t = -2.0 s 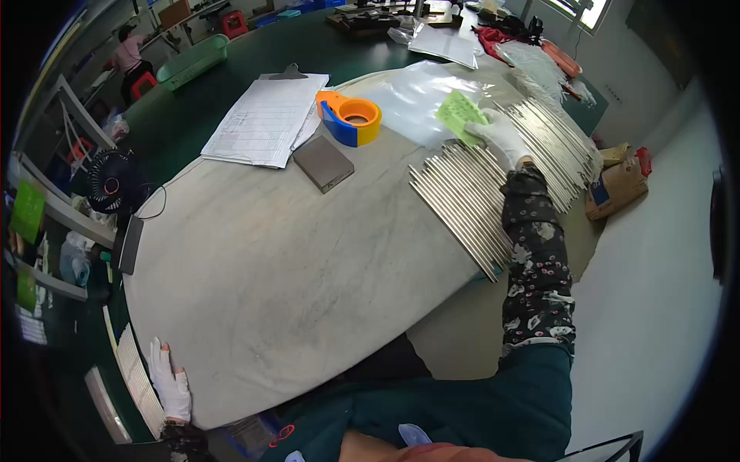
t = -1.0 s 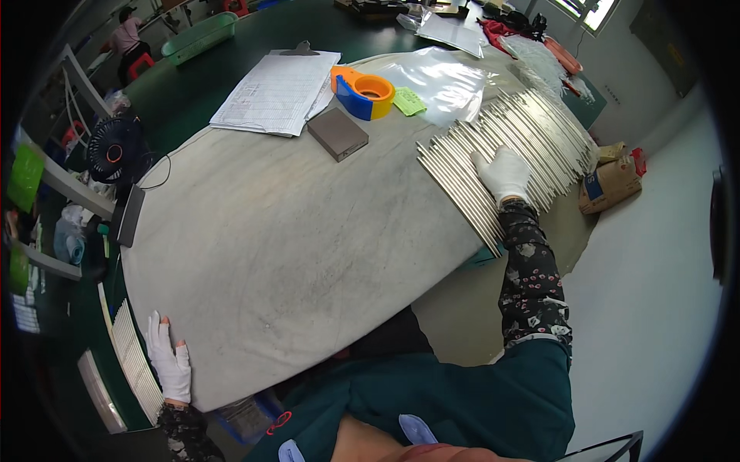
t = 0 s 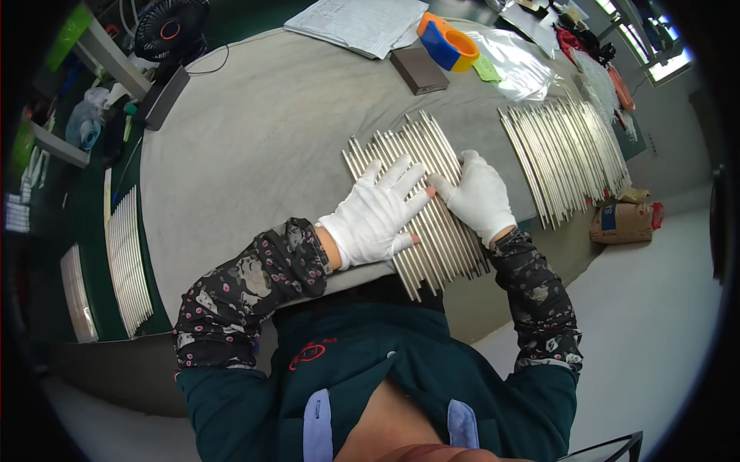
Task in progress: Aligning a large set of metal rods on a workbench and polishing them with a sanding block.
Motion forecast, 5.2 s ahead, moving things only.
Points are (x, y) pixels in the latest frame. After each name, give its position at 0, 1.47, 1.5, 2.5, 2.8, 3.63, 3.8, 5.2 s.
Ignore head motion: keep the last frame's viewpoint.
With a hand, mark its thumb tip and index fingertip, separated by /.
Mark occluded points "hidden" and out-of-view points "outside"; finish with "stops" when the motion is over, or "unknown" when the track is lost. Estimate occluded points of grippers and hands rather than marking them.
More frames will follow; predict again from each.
set of metal rods: (416, 206) (351, 226) (351, 227) (355, 222) (363, 229) (362, 229) (362, 228) (352, 232)
left hand: (412, 241)/(430, 192) (404, 283)/(431, 219) (396, 287)/(424, 222) (417, 142)/(419, 107) (422, 155)/(426, 126) (401, 156)/(401, 117) (406, 178)/(414, 131) (373, 208)/(385, 160)
right hand: (433, 180)/(464, 163) (458, 207)/(467, 170) (453, 212)/(463, 170) (508, 245)/(500, 230) (466, 307)/(458, 292) (434, 338)/(411, 317) (430, 329)/(405, 300) (380, 352)/(356, 334)

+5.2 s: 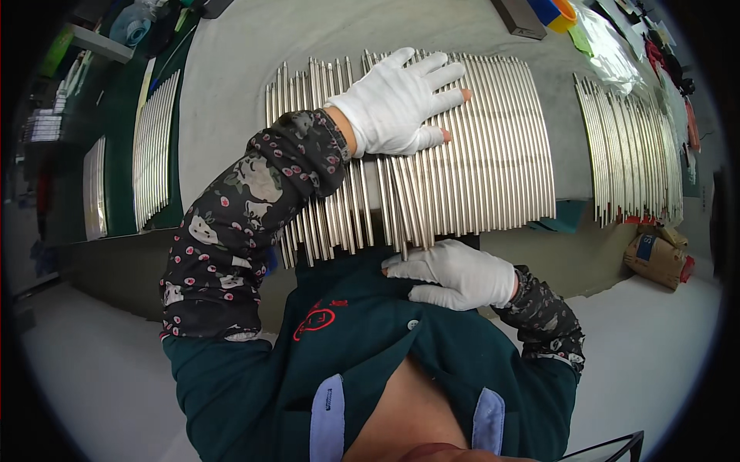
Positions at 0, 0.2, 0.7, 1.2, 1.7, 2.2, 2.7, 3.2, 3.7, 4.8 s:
set of metal rods: (410, 156) (409, 155) (399, 154) (391, 155) (398, 153) (384, 155) (390, 152) (404, 154) (407, 144) (412, 128)
left hand: (441, 134)/(464, 88) (409, 141)/(437, 95) (406, 152)/(437, 101) (309, 197)/(341, 131) (369, 171)/(396, 112) (321, 98)/(322, 47) (319, 105)/(320, 57) (303, 112)/(306, 56) (309, 105)/(315, 42) (503, 166)/(531, 129)
right hand: (411, 296)/(389, 270) (404, 298)/(383, 272) (390, 297)/(366, 272) (367, 304)/(339, 274) (347, 307)/(322, 276) (311, 324)/(282, 300) (326, 309)/(301, 266) (388, 290)/(365, 249) (421, 280)/(397, 238) (531, 211)/(521, 211)

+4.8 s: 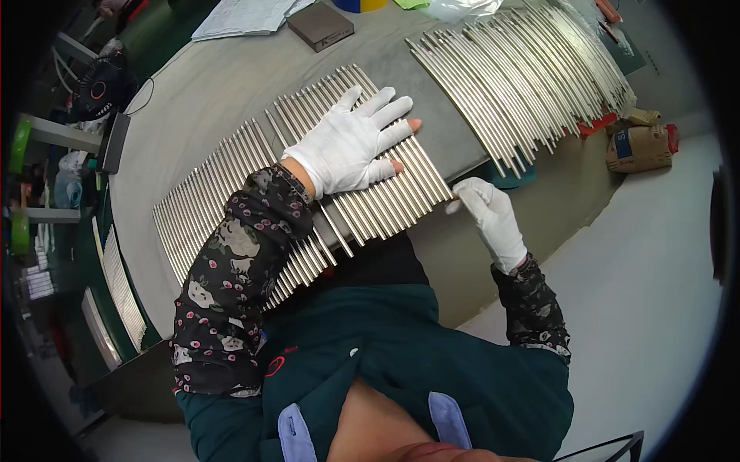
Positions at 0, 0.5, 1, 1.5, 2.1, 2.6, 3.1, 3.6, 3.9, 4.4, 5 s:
set of metal rods: (306, 185) (286, 194) (270, 196) (273, 202) (288, 196) (285, 196) (285, 194) (275, 201) (270, 202) (274, 203) (278, 196)
left hand: (402, 170)/(413, 120) (372, 241)/(391, 179) (389, 285)/(415, 222) (398, 253)/(423, 187) (315, 122)/(320, 78) (354, 150)/(363, 99) (358, 138)/(370, 92) (360, 139)/(371, 94) (303, 114)/(295, 67) (305, 134)/(305, 90) (370, 175)/(375, 121)
right hand: (459, 192)/(451, 197) (466, 201)/(461, 200) (434, 205)/(425, 179) (448, 191)/(434, 170) (444, 181)/(428, 166) (445, 181)/(430, 166) (419, 248)/(404, 168) (382, 255)/(385, 163) (377, 260)/(380, 165) (383, 252)/(385, 163) (451, 188)/(442, 153)

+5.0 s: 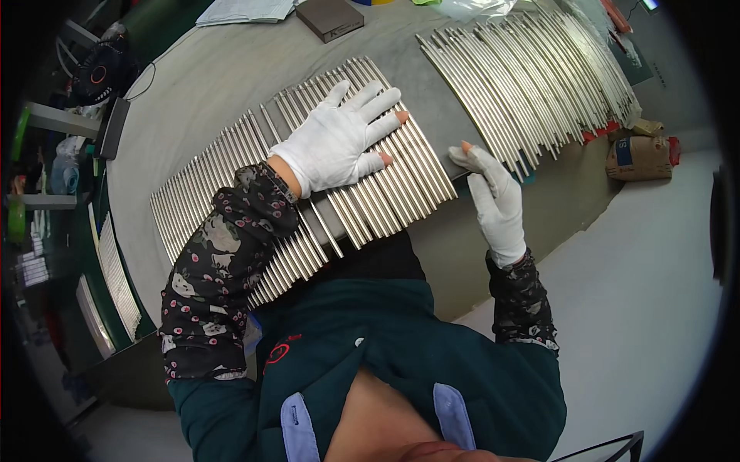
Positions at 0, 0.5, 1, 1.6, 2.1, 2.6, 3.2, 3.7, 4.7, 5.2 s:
set of metal rods: (303, 179) (307, 175) (308, 176) (308, 183) (301, 193) (292, 195) (292, 196) (295, 194) (295, 191) (292, 199)
dark gray sanding block: (330, 17) (330, 17) (330, 17) (330, 17) (330, 17) (330, 17) (330, 17) (330, 17) (352, 18) (396, 137)
left hand: (395, 163)/(401, 110) (410, 154)/(415, 102) (418, 151)/(420, 100) (326, 189)/(337, 115) (350, 183)/(352, 118) (364, 163)/(371, 103) (313, 219)/(320, 143) (321, 219)/(337, 159) (332, 228)/(342, 170) (327, 224)/(336, 152)
right hand: (470, 180)/(464, 147) (458, 196)/(466, 156) (433, 214)/(450, 156) (428, 268)/(429, 252) (381, 290)/(375, 279) (347, 292)/(327, 281) (340, 296)/(324, 282) (355, 304)/(339, 291) (358, 31)/outside (411, 165)/(414, 109)

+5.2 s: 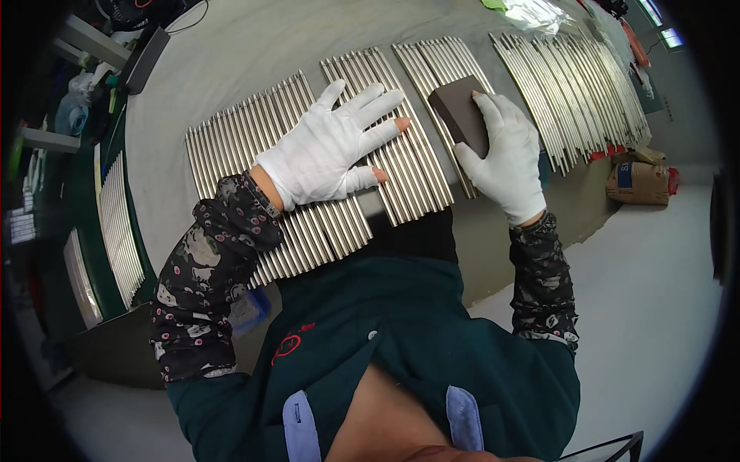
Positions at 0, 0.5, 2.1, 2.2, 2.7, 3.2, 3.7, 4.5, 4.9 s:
set of metal rods: (353, 156) (351, 157) (363, 144) (366, 143) (382, 142) (383, 142) (371, 151) (362, 154) (352, 161)
dark gray sanding block: (462, 115) (467, 216) (487, 242) (500, 236) (517, 219) (541, 212) (551, 208) (525, 193) (530, 185)
left hand: (392, 186)/(404, 118) (389, 193)/(396, 123) (400, 184)/(417, 118) (431, 179)/(447, 119) (482, 169)/(493, 117) (493, 168)/(500, 116) (470, 154)/(489, 85) (354, 162)/(361, 101) (279, 181)/(280, 94)
right hand: (467, 146)/(480, 94) (452, 255)/(465, 195) (471, 276)/(484, 233) (482, 268)/(499, 225) (495, 249)/(510, 208) (515, 239)/(535, 199) (531, 232)/(560, 187) (513, 219)/(535, 168) (516, 212)/(539, 161)

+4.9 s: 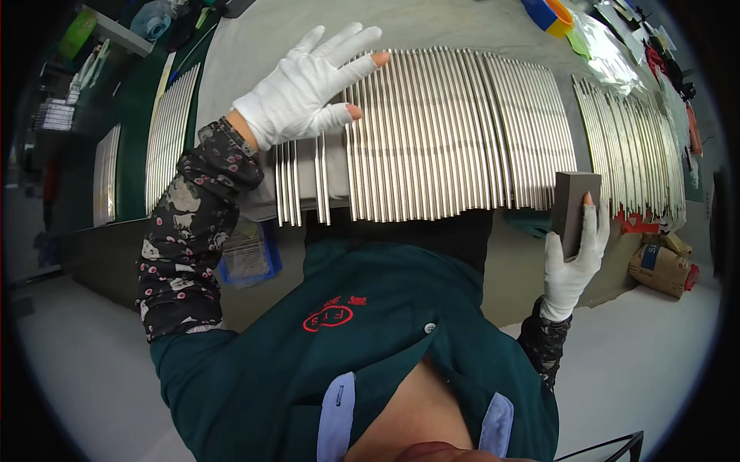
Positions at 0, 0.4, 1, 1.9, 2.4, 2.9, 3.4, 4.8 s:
set of metal rods: (434, 136) (438, 136) (445, 136) (434, 138) (431, 139) (419, 139) (417, 137) (423, 135)
dark gray sanding block: (576, 213) (570, 193) (567, 191) (558, 165) (561, 159) (478, 45) (462, 15) (462, 15)
left hand: (364, 130)/(386, 56) (373, 154)/(385, 89) (369, 261)/(404, 198) (362, 267)/(391, 208) (387, 267)/(409, 216) (362, 262)/(383, 214) (349, 264)/(370, 214) (341, 240)/(324, 154)
right hand: (555, 237)/(588, 196) (551, 223)/(582, 178) (551, 221)/(578, 171) (545, 199)/(567, 144) (547, 192)/(569, 137) (487, 70)/(486, 22) (450, 169)/(449, 96) (447, 254)/(450, 173)

